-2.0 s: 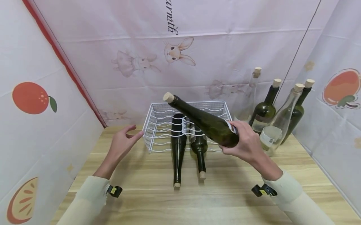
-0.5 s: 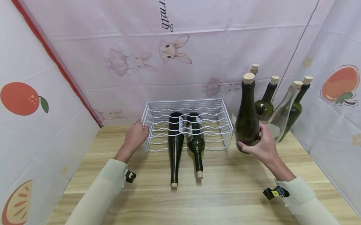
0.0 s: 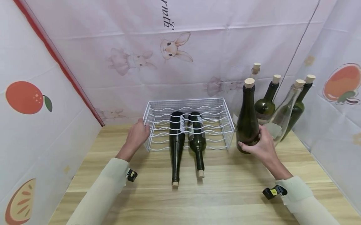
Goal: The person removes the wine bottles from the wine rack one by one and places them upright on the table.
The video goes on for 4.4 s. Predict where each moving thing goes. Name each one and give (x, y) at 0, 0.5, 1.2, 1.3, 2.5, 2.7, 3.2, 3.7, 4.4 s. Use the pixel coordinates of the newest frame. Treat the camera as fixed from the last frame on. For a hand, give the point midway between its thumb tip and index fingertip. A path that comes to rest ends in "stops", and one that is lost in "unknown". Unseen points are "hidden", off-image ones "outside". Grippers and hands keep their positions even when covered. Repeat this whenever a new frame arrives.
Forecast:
right hand: (244, 135) (242, 137) (240, 138) (239, 138) (239, 136) (239, 137) (247, 150) (234, 129) (223, 119)

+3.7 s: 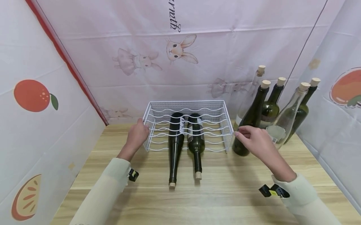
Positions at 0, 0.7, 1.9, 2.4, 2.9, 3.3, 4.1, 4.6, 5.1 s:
left hand: (143, 123) (142, 123) (144, 123) (144, 123) (143, 123) (144, 124) (142, 126) (139, 130) (137, 135)
right hand: (234, 131) (223, 121) (226, 124) (227, 124) (223, 126) (216, 134) (202, 152) (194, 148) (191, 146)

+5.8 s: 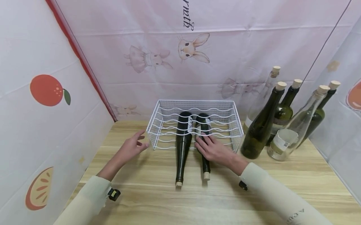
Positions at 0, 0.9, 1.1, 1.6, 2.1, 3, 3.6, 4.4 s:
broad-shouldered green wine bottle: (204, 142) (207, 147) (207, 148) (209, 151) (210, 154) (214, 154) (215, 147) (213, 141)
left hand: (144, 136) (146, 140) (146, 140) (149, 144) (153, 144) (167, 143) (177, 142) (191, 143)
right hand: (197, 145) (204, 148) (205, 149) (206, 153) (207, 156) (211, 156) (212, 148) (212, 140)

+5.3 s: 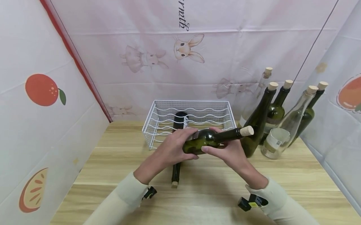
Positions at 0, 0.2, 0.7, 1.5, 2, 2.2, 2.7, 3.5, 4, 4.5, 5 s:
broad-shouldered green wine bottle: (206, 140) (206, 139) (204, 140) (186, 130) (171, 128) (165, 126) (153, 126) (133, 127) (122, 127) (116, 124) (111, 122)
left hand: (195, 144) (195, 144) (193, 143) (177, 135) (166, 133) (161, 131) (148, 131) (130, 131) (119, 129) (113, 126) (108, 124)
right hand: (202, 137) (202, 137) (199, 136) (194, 142) (192, 146) (191, 147) (184, 152) (179, 154) (175, 152) (174, 150) (173, 150)

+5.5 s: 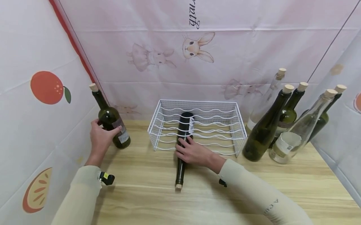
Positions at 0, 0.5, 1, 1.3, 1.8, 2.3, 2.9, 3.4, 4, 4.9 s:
slender dark green wine bottle: (184, 145) (185, 144) (184, 144) (185, 144) (186, 146) (186, 147) (190, 148) (193, 152) (195, 156) (198, 162)
left hand: (108, 122) (106, 122) (107, 122) (109, 125) (108, 130) (110, 133) (120, 136) (129, 138) (137, 140) (151, 145)
right hand: (178, 151) (178, 150) (176, 151) (176, 151) (179, 152) (180, 153) (182, 153) (185, 156) (187, 161) (187, 168)

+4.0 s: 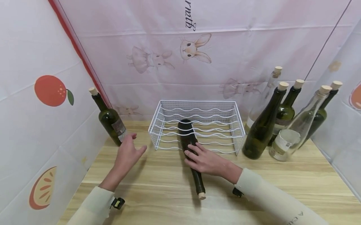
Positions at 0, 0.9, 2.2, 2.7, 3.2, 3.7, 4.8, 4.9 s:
slender dark green wine bottle: (191, 153) (190, 158) (189, 163) (189, 164) (192, 161) (197, 159) (198, 154) (198, 154)
left hand: (138, 140) (152, 144) (172, 153) (175, 154) stops
right hand: (187, 160) (187, 166) (187, 173) (186, 171) (188, 167) (191, 162) (193, 154) (194, 154)

